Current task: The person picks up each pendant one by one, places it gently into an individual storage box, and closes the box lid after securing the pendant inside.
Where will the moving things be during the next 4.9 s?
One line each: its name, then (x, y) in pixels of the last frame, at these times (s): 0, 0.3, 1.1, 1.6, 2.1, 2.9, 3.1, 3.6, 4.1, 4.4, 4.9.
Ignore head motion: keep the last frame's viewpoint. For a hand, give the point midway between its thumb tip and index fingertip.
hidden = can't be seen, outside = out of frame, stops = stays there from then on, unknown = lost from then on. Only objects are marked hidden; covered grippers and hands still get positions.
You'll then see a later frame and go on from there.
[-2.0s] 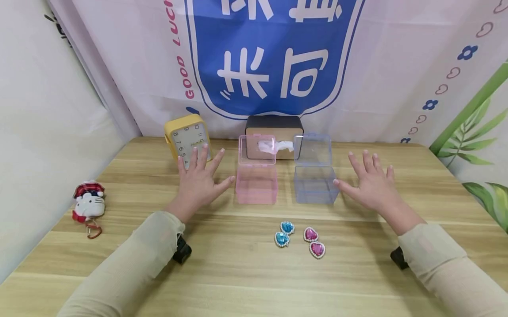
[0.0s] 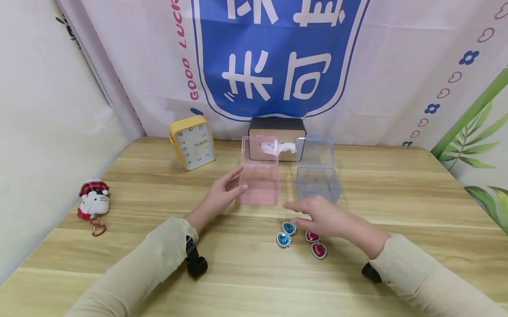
blue heart pendant: (289, 228) (289, 228) (288, 227) (287, 224) (284, 220) (281, 210) (277, 202) (272, 187) (267, 182) (264, 180) (259, 183)
right hand: (282, 212) (281, 219) (277, 227) (279, 226) (275, 216) (275, 202) (272, 197) (268, 183) (264, 177) (261, 176) (255, 179)

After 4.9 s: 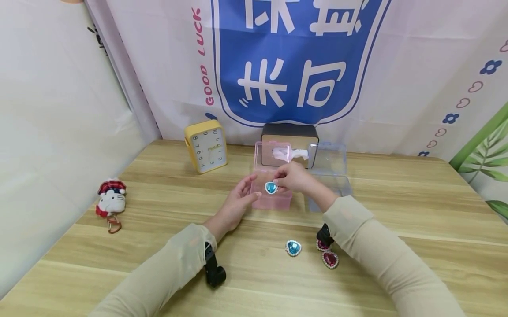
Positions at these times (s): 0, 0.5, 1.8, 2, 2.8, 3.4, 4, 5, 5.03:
right hand: (267, 183) (265, 187) (271, 188) (272, 194) (281, 218) (284, 234) (284, 240) (288, 247) (288, 247)

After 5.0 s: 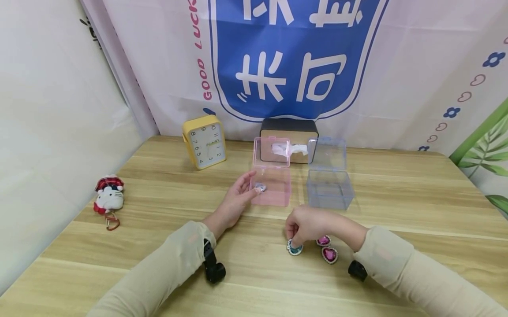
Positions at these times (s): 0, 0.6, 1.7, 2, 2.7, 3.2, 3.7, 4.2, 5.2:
blue heart pendant: (294, 247) (293, 244) (289, 214) (286, 203) (280, 187) (277, 180) (274, 182) (280, 194) (280, 194)
right hand: (287, 244) (284, 239) (282, 208) (280, 197) (275, 181) (273, 175) (269, 177) (270, 179) (289, 179)

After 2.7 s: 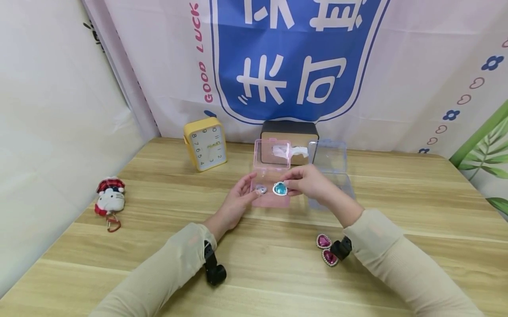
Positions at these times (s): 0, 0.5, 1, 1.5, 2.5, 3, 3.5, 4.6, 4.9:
right hand: (276, 183) (274, 177) (270, 179) (271, 180) (290, 181) (308, 190) (320, 206) (316, 234) (316, 236)

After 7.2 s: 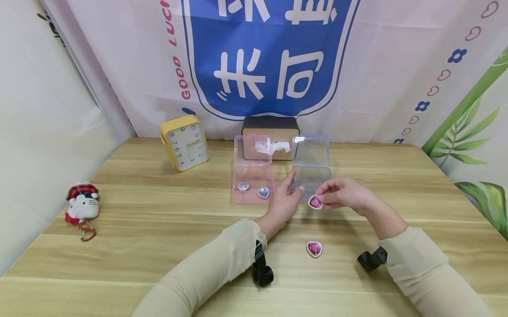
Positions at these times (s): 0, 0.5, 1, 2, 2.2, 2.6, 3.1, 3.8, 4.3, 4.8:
pink heart pendant: (316, 202) (318, 184) (312, 179) (302, 190) stops
right hand: (311, 198) (314, 180) (307, 175) (299, 181) (301, 180) (305, 179) (306, 192) (303, 224) (305, 244) (307, 247)

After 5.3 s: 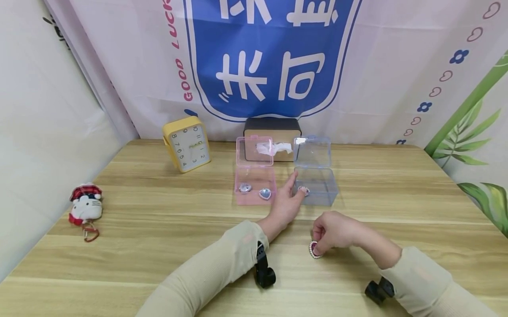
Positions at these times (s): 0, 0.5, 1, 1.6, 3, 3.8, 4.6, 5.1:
pink heart pendant: (315, 249) (314, 248) (315, 243) (317, 219) (314, 183) (313, 194) stops
right hand: (310, 248) (309, 247) (308, 238) (311, 214) (309, 178) (308, 182) (317, 158) (325, 152)

